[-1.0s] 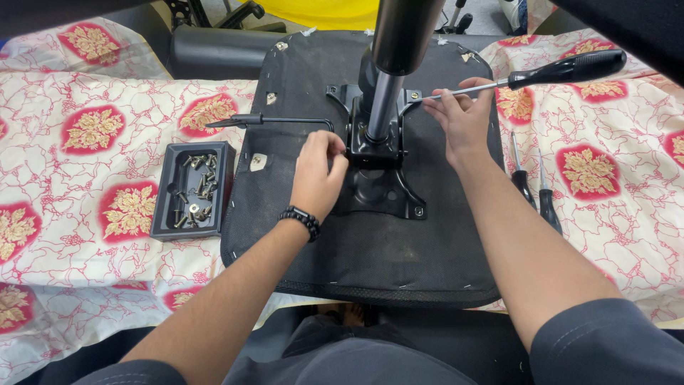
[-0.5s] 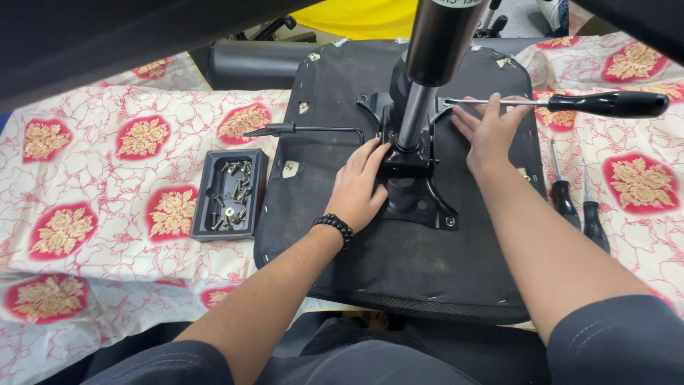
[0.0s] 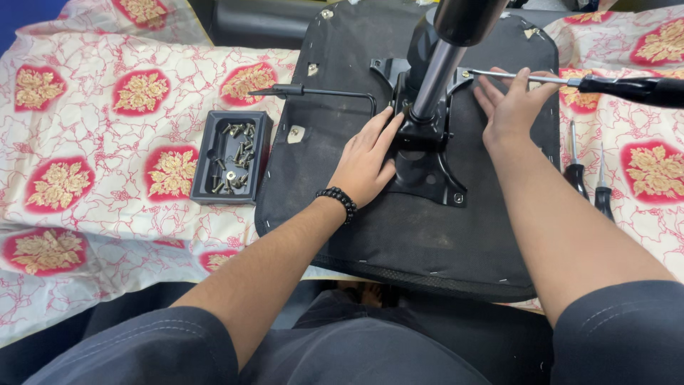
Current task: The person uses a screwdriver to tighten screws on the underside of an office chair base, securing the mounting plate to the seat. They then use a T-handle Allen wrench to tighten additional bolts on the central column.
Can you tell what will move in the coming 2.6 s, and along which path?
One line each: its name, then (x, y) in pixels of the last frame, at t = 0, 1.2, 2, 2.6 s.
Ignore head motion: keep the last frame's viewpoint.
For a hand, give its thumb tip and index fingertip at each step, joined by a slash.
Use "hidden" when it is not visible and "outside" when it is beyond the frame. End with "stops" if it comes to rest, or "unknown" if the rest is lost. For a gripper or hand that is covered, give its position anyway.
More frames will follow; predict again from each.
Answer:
long black-handled screwdriver: (591, 84) (581, 54) (582, 31) outside
black star-shaped chair base: hidden hidden (159, 6) (184, 35)
left hand: (389, 162)/(400, 114) (142, 5)/outside (214, 43)/(252, 30) (217, 67)/(276, 39)
right hand: (525, 72)/(548, 72) (514, 61)/(526, 58) (509, 57)/(530, 42) (490, 38)/(495, 28)

